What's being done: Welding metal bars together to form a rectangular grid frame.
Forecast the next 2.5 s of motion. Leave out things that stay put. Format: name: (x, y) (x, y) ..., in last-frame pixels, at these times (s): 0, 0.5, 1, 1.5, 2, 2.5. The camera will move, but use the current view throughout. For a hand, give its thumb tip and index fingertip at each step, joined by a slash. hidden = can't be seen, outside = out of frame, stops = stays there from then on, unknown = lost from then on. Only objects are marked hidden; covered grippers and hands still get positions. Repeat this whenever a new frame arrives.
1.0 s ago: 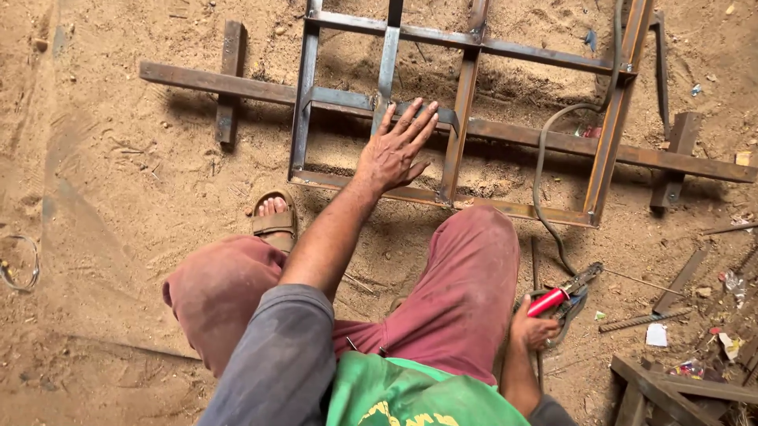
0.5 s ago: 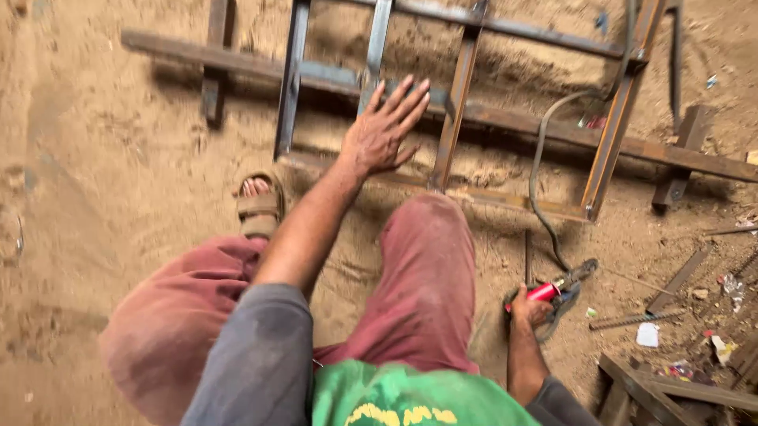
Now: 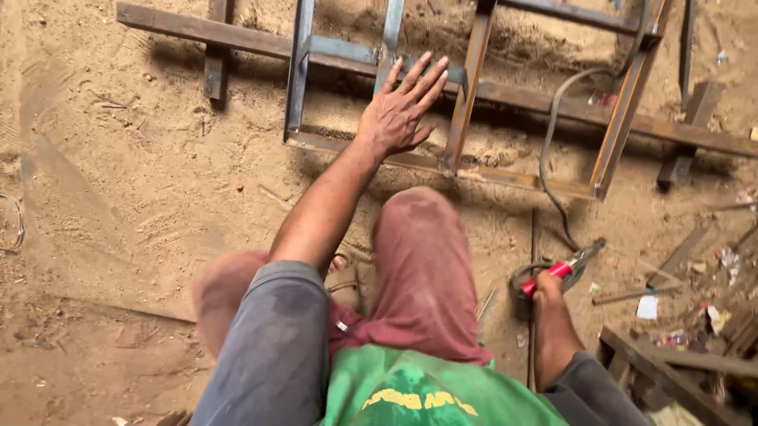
red-handled welding electrode holder with rod and cable: (565, 267) (676, 270) (652, 215) (649, 147) (518, 184) (460, 174)
left hand: (436, 130)/(446, 73) (424, 126)/(432, 71) (416, 132)/(425, 87) (418, 123)/(434, 88) (416, 129)/(432, 89) (415, 130)/(430, 92)
right hand: (532, 269)/(544, 282) (631, 285)/(656, 287) (629, 248)/(637, 218) (647, 183)/(640, 146) (525, 215)/(530, 189) (472, 200)/(475, 177)

